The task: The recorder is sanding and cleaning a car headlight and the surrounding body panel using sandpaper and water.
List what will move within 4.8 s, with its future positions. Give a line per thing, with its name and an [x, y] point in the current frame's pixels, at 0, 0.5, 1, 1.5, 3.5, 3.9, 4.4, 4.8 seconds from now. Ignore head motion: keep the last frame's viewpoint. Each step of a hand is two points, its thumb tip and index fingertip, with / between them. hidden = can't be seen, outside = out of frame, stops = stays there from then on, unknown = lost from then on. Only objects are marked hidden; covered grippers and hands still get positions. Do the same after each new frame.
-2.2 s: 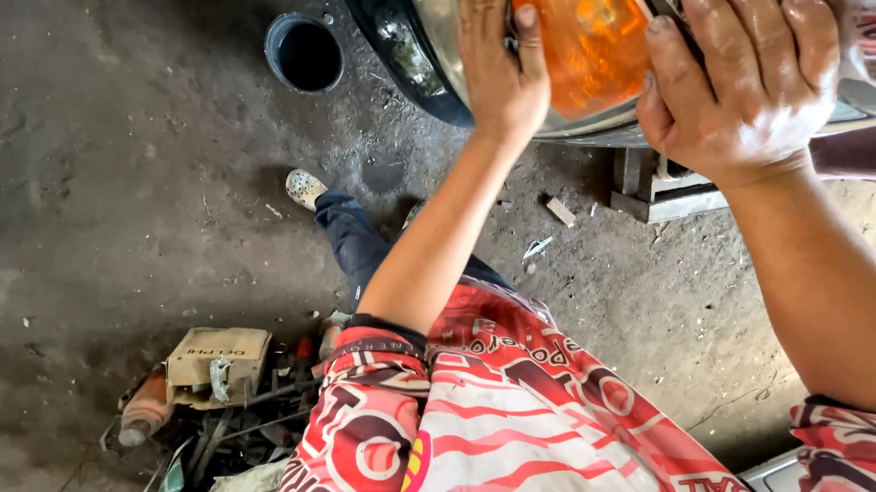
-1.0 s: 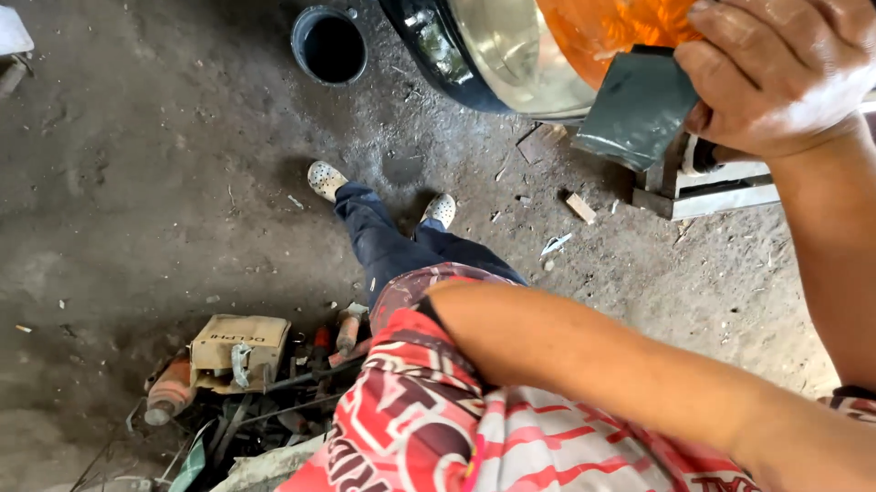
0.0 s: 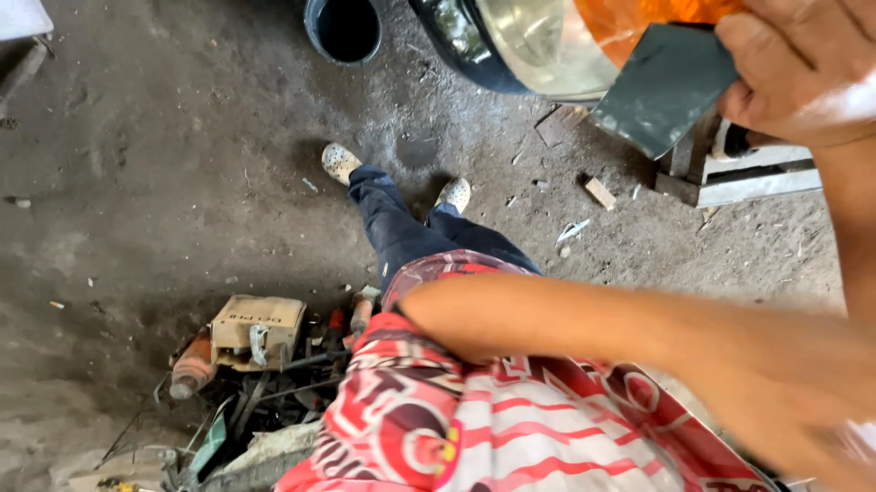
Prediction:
dark gray sandpaper sheet: [667, 86] [601, 67] [675, 101] [640, 49] hidden outside outside [671, 7]
right hand: [764, 56]/[728, 16] [747, 19]/[752, 9] [732, 23]/[746, 18] [752, 49]/[763, 12] [774, 3]/outside [767, 12]/[765, 9] [785, 8]/[776, 2] [774, 8]/[770, 7]

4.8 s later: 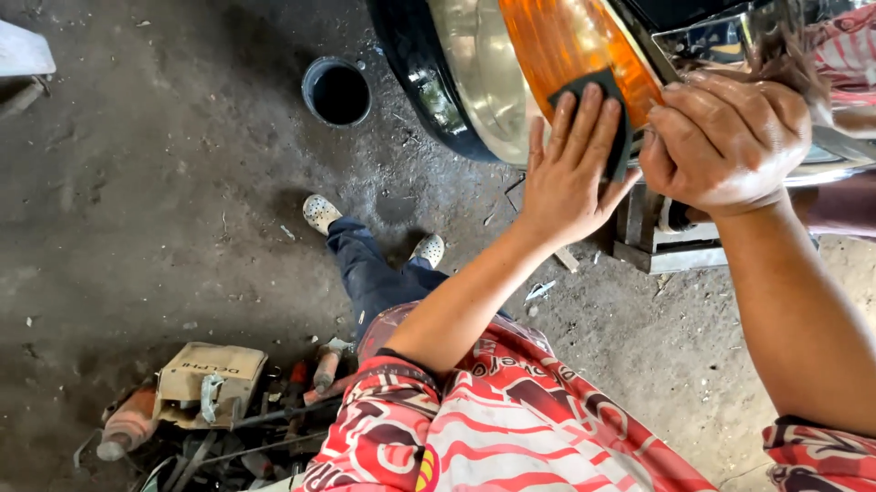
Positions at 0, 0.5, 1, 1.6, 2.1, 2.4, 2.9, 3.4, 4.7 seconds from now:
dark gray sandpaper sheet: [597, 109] [576, 66] [591, 81] [610, 101] [617, 118] [622, 132] [600, 111] stops
left hand: [634, 159]/[606, 92] [614, 95]/[556, 45] [600, 41]/[555, 18] [631, 81]/[623, 21] unknown
right hand: [662, 117]/[660, 116] [663, 112]/[662, 114] [662, 124]/[667, 112] [660, 117]/[661, 110] [662, 108]/[659, 105] [648, 108]/[653, 94] [670, 103]/[667, 102] [670, 112]/[670, 95] [672, 98]/[661, 97]

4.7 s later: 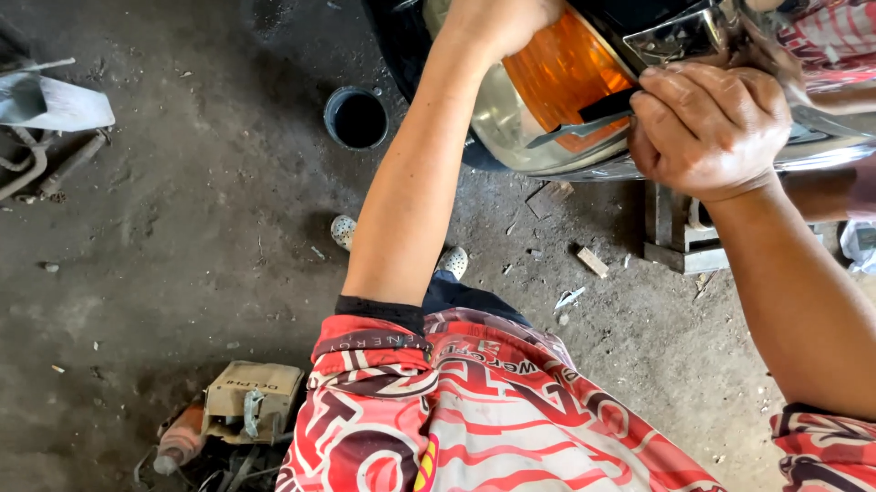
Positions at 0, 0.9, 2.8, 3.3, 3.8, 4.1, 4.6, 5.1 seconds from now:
dark gray sandpaper sheet: [589, 119] [588, 120] [585, 123] [585, 123] [597, 122] [610, 114] [609, 122] [560, 66]

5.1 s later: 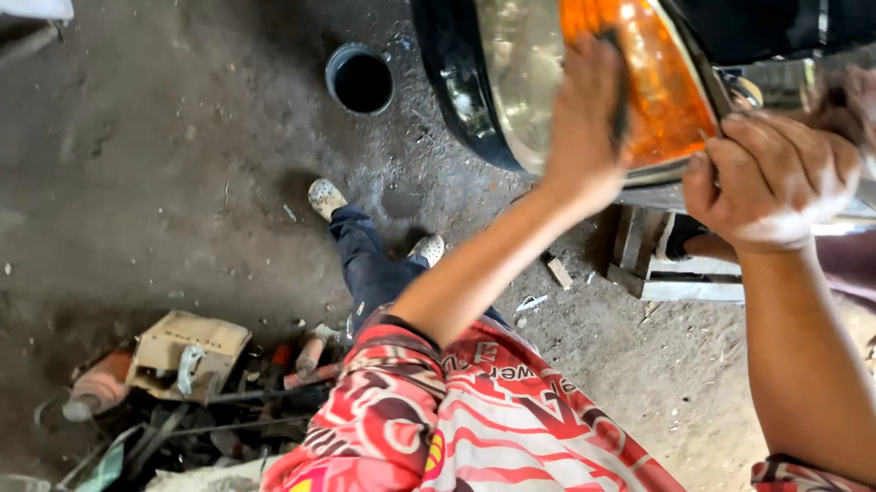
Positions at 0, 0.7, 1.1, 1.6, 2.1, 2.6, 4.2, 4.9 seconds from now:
dark gray sandpaper sheet: [617, 85] hidden hidden [551, 6] outside outside [649, 169] [597, 98]
left hand: [610, 112]/[594, 38] [567, 15]/[558, 10] outside [541, 5]/outside [556, 5]/outside outside/[488, 4] [646, 203]/[657, 156] outside
right hand: [703, 148]/[713, 153] [694, 168]/[705, 154] [695, 166]/[710, 161] [704, 164]/[719, 171] [714, 166]/[730, 176] [724, 191]/[742, 194] unknown

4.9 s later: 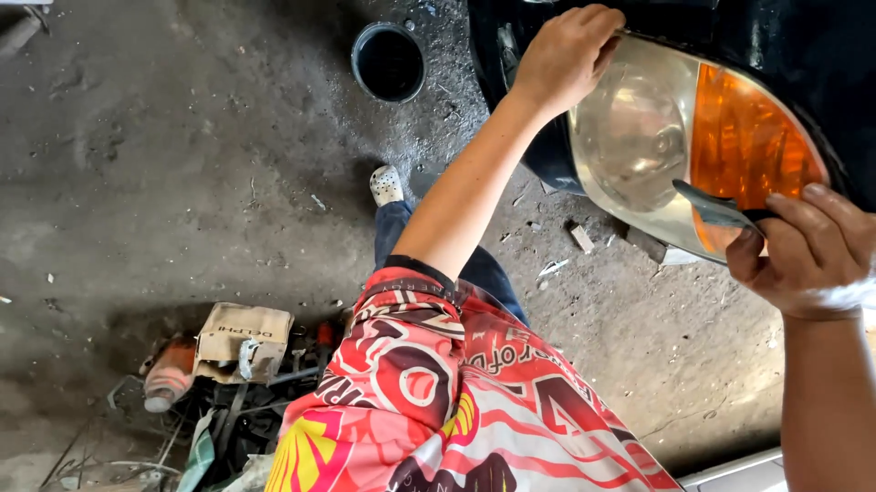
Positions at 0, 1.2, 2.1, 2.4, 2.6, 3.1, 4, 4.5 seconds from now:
left hand: [615, 42]/[618, 22] [622, 30]/[616, 23] [620, 29]/[620, 20] [620, 29]/[615, 26] [619, 28]/[617, 24] [626, 22]/[614, 17] [630, 23]/[624, 19] [619, 33]/[615, 26]

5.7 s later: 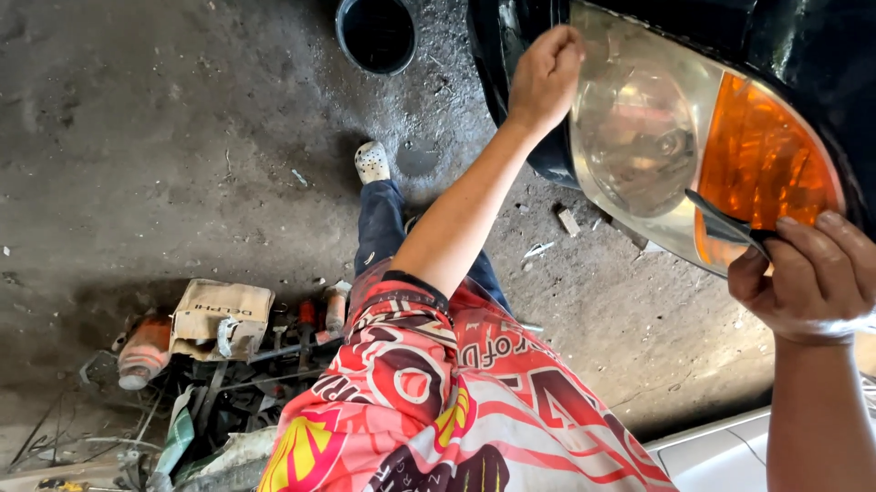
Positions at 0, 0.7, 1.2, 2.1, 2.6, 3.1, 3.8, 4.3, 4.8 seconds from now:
dark gray sandpaper sheet: [727, 223] [731, 224] [739, 237] [754, 238] [748, 235] [751, 238] [755, 239] stops
left hand: [581, 46]/[585, 53] [658, 196]/[668, 173] [721, 150]/[731, 102] [722, 70]/[721, 58] [728, 68]/[724, 53] [721, 68]/[716, 52] [736, 71]/[731, 63] [722, 59]/[720, 46] [602, 33]/[604, 21]
right hand: [758, 246]/[775, 246] [759, 248]/[777, 248] [776, 258]/[786, 269] [798, 260]/[802, 276] [789, 261]/[796, 275] [791, 263]/[797, 279] [797, 270]/[800, 279] stops

